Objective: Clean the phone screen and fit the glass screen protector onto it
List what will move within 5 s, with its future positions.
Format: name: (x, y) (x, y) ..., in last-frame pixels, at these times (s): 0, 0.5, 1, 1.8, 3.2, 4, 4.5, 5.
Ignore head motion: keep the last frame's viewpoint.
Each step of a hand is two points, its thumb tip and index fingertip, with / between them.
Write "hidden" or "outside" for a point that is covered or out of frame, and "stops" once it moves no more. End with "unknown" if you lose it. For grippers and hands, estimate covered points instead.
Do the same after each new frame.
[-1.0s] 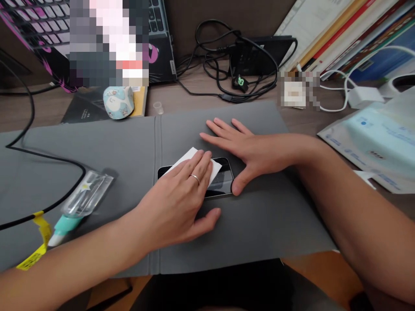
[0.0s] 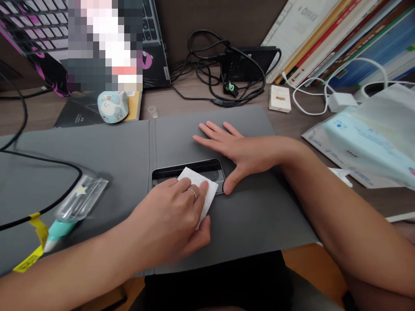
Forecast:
white folded tissue: (196, 191) (175, 195) (162, 183) (181, 185) (160, 150) (156, 148) stops
left hand: (208, 212)/(208, 183) (198, 213)/(191, 190) (194, 198)/(177, 179) (161, 199)/(180, 195) (150, 155)/(160, 155) (151, 155)/(156, 157) (149, 154)/(151, 161) (149, 155)/(151, 160)

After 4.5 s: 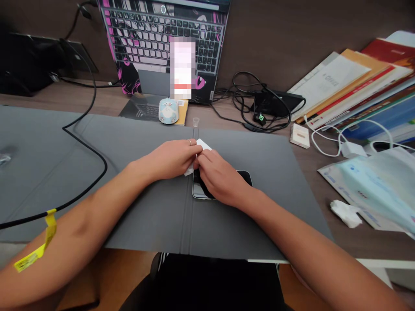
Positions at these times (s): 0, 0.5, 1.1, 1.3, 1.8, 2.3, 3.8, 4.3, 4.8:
white folded tissue: (200, 152) (198, 152) (198, 152) (198, 152) (201, 154) (201, 155) (202, 156) (204, 154) (207, 157)
glass screen protector: (220, 185) (220, 185) (220, 185) (220, 185) (216, 184) (215, 184) (248, 153) stops
left hand: (193, 156)/(192, 162) (193, 157)/(193, 162) (193, 156)/(193, 161) (193, 157)/(192, 161) (195, 156)/(198, 159) (194, 156)/(198, 158) (199, 154)/(196, 156) (201, 160)/(198, 162) (202, 158)/(198, 163)
right hand: (201, 167)/(196, 174) (200, 166)/(197, 172) (199, 165)/(200, 171) (197, 166)/(200, 173) (196, 208)/(192, 175) (199, 199)/(191, 176) (246, 134)/(236, 133) (250, 154)/(237, 153) (252, 155)/(239, 154)

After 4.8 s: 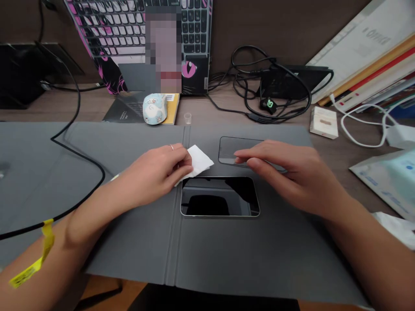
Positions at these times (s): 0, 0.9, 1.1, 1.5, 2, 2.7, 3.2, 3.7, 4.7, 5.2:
white folded tissue: (196, 162) (191, 180) (185, 179) (228, 189) (221, 190) (227, 188) (173, 205) (222, 187) (183, 197) (181, 202)
left hand: (189, 165)/(186, 170) (192, 207)/(203, 174) (200, 244)/(207, 185) (243, 269)/(251, 196) (219, 230)/(243, 196) (232, 249)/(244, 193) (191, 238)/(201, 206) (273, 261)/(248, 184) (235, 238)/(206, 185) (238, 241)/(203, 189)
right hand: (251, 161)/(233, 160) (251, 159)/(237, 155) (249, 163)/(234, 159) (252, 165)/(236, 161) (251, 169)/(236, 166) (253, 159)/(238, 158) (258, 162)/(241, 158) (253, 168)/(238, 165) (259, 219)/(244, 180) (258, 221)/(243, 180)

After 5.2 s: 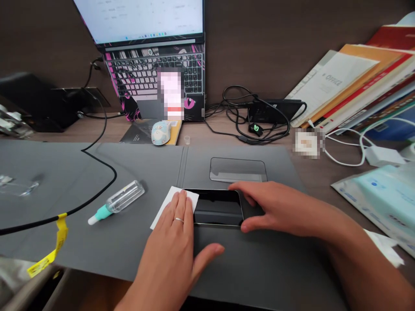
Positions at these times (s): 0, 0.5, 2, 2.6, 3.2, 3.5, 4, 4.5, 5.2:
white folded tissue: (174, 208) (177, 209) (186, 204) (205, 213) (205, 216) (208, 202) (208, 222) (205, 229) (218, 201)
left hand: (220, 245)/(194, 198) (216, 239)/(193, 198) (231, 241)/(204, 193) (262, 277)/(224, 207) (260, 277)/(224, 208) (253, 249)/(226, 200) (246, 267)/(234, 217) (236, 280)/(231, 224) (252, 262)/(236, 198)
right hand: (238, 228)/(230, 193) (239, 229)/(230, 193) (243, 233)/(228, 193) (244, 227)/(227, 187) (244, 230)/(228, 189) (245, 227)/(226, 191) (245, 226)/(228, 191) (242, 227)/(228, 196) (242, 226)/(224, 183)

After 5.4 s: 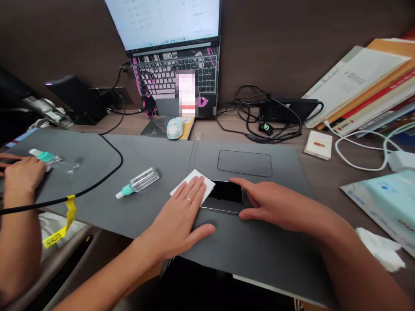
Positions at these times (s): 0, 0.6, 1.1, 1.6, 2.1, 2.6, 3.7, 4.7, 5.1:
white folded tissue: (193, 188) (204, 212) (231, 198) (188, 185) (186, 205) (222, 187) (225, 198) (196, 183) (222, 195)
left hand: (215, 229)/(212, 186) (242, 268)/(227, 210) (289, 252)/(248, 193) (212, 222)/(202, 181) (215, 262)/(206, 203) (257, 246)/(239, 187) (261, 258)/(242, 200) (226, 218)/(212, 176) (258, 252)/(239, 194)
right hand: (239, 212)/(229, 180) (244, 212)/(228, 180) (241, 177)/(233, 161) (240, 180)/(229, 168) (240, 181)/(230, 177) (243, 191)/(230, 181) (242, 187)/(232, 179) (244, 213)/(231, 183) (244, 210)/(232, 177)

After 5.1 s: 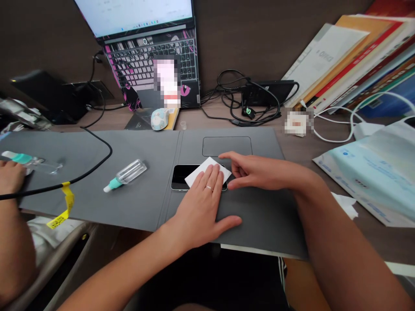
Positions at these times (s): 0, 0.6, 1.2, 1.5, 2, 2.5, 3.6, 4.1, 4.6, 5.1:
white folded tissue: (208, 175) (204, 184) (212, 176) (191, 171) (193, 181) (196, 183) (181, 185) (163, 163) (151, 150) (151, 150)
glass screen protector: (227, 147) (227, 147) (227, 147) (227, 147) (227, 147) (227, 147) (227, 147) (227, 147) (224, 145) (211, 150)
left hand: (241, 220)/(224, 173) (238, 239)/(220, 180) (246, 226)/(227, 176) (225, 206)/(209, 168) (211, 211)/(210, 177) (214, 215)/(214, 180) (173, 199)/(186, 192) (179, 145)/(179, 145) (187, 154)/(186, 149) (191, 170)/(191, 135)
right hand: (227, 185)/(217, 159) (225, 180)/(217, 161) (224, 181)/(217, 160) (224, 180)/(217, 161) (224, 177)/(217, 161) (223, 179)/(217, 161) (221, 176)/(217, 165) (229, 150)/(228, 131) (227, 153)/(225, 132) (219, 159)/(212, 146)

